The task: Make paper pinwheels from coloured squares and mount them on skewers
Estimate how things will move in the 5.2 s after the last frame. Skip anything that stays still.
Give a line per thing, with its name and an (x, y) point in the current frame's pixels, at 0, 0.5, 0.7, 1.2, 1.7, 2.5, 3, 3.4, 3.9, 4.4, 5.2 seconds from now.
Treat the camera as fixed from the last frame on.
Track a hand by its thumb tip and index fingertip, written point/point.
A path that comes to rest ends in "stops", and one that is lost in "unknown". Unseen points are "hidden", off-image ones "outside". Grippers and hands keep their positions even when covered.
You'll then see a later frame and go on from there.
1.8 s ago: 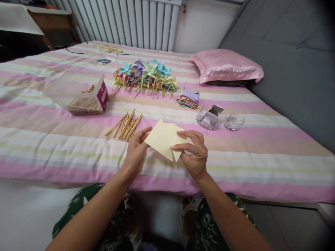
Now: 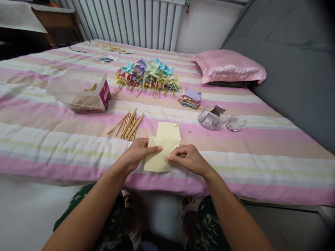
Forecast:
pale yellow pinwheel paper: (161, 154) (163, 156) (164, 156) (164, 156) (165, 155) (166, 147) (170, 150) (169, 154) (169, 154) (169, 153) (167, 153)
left hand: (165, 149)/(166, 147) (167, 150)/(168, 149) (168, 151)/(169, 149) (169, 155)/(169, 150) (170, 155)/(169, 150) (170, 146)/(167, 141) (166, 142)/(166, 145) (170, 149)/(168, 151) (171, 151)/(169, 152) (171, 152)/(168, 153) (168, 151)/(166, 149)
right hand: (168, 158)/(169, 162) (170, 157)/(173, 162) (171, 156)/(173, 161) (171, 155)/(174, 161) (171, 155)/(175, 160) (171, 146)/(171, 144) (174, 146)/(172, 144) (171, 150)/(170, 149) (172, 150)/(172, 151) (170, 150)/(172, 152) (180, 140)/(180, 138)

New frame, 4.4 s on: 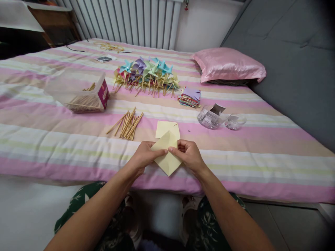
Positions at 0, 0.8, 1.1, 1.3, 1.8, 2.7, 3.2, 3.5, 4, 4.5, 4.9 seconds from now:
pale yellow pinwheel paper: (167, 153) (166, 152) (156, 140) (157, 143) (161, 144) (163, 145) (164, 146) (164, 145) (167, 145) (169, 151) (168, 151)
left hand: (169, 151)/(167, 152) (166, 150)/(165, 149) (156, 140)/(156, 138) (157, 142)/(157, 140) (162, 144)/(161, 143) (169, 145)/(166, 147) (170, 146)/(168, 146) (168, 144)/(167, 145) (170, 143)/(171, 141) (170, 149)/(170, 145) (169, 149)/(170, 144)
right hand: (169, 150)/(171, 151) (178, 139)/(179, 137) (174, 151)/(169, 144) (170, 156)/(161, 151) (166, 152)/(166, 153) (169, 145)/(169, 149) (169, 146)/(170, 150) (169, 146)/(171, 147) (171, 143)/(172, 137) (172, 148)/(171, 142) (171, 149)/(170, 141)

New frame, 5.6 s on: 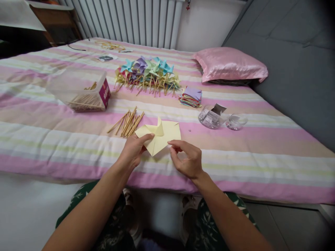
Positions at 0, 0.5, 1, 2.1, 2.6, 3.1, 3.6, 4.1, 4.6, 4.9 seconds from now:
pale yellow pinwheel paper: (155, 136) (160, 140) (162, 141) (166, 143) (167, 144) (169, 145) (169, 147) stops
left hand: (157, 135)/(155, 132) (161, 138)/(161, 133) (165, 139)/(164, 138) (168, 141)/(167, 142) (168, 142)/(167, 141) (170, 142)/(170, 140) (165, 136)/(169, 140) (166, 141)/(166, 142) stops
right hand: (173, 150)/(169, 143) (166, 153)/(163, 149) (169, 145)/(168, 147) (171, 143)/(170, 147) (170, 144)/(170, 149) (174, 142)/(183, 133) (174, 142)/(181, 132) (171, 146)/(176, 135) stops

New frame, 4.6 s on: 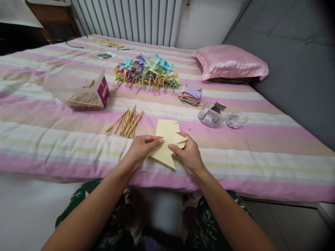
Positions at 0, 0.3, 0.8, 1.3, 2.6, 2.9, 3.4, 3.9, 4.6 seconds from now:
left hand: (165, 140)/(166, 140) (166, 141)/(165, 140) (169, 141)/(170, 138) (172, 142)/(170, 140) (165, 150)/(166, 146) (169, 152)/(170, 147) (170, 152)/(164, 157) (170, 151)/(167, 153) (171, 145)/(170, 144)
right hand: (170, 145)/(176, 134) (169, 145)/(175, 135) (172, 141)/(178, 133) (172, 140)/(179, 134) (169, 150)/(170, 151) (168, 151)/(171, 151) (169, 151)/(172, 152) (168, 151)/(172, 153) (171, 145)/(170, 144)

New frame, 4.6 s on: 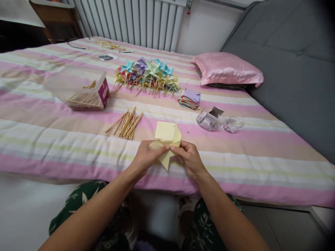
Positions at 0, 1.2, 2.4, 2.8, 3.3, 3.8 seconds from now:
pale yellow pinwheel paper: (168, 148) (165, 150) (162, 142) (162, 142) (163, 143) (165, 143)
left hand: (171, 147)/(170, 146) (165, 150)/(162, 152) (164, 142)/(162, 145) (164, 143)/(163, 146) (165, 144)/(164, 146) (167, 144)/(166, 148)
right hand: (171, 147)/(170, 146) (177, 145)/(178, 135) (167, 145)/(166, 149) stops

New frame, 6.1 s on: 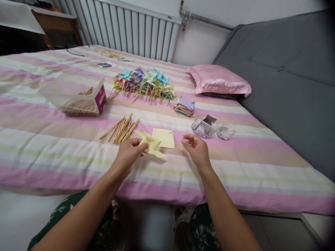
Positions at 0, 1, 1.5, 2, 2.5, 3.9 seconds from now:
pale yellow pinwheel paper: (151, 145) (148, 142) (148, 141) (149, 142) (149, 141) (160, 147)
left hand: (149, 146)/(149, 149) (146, 143)/(145, 148) (146, 142)/(145, 147) (148, 141)/(147, 145) (147, 141)/(146, 145) (161, 149)/(160, 153)
right hand: (182, 141)/(183, 137) (183, 146)/(180, 145) (183, 142)/(179, 142) (184, 142)/(180, 141) (186, 140)/(182, 138) (164, 153)/(161, 152)

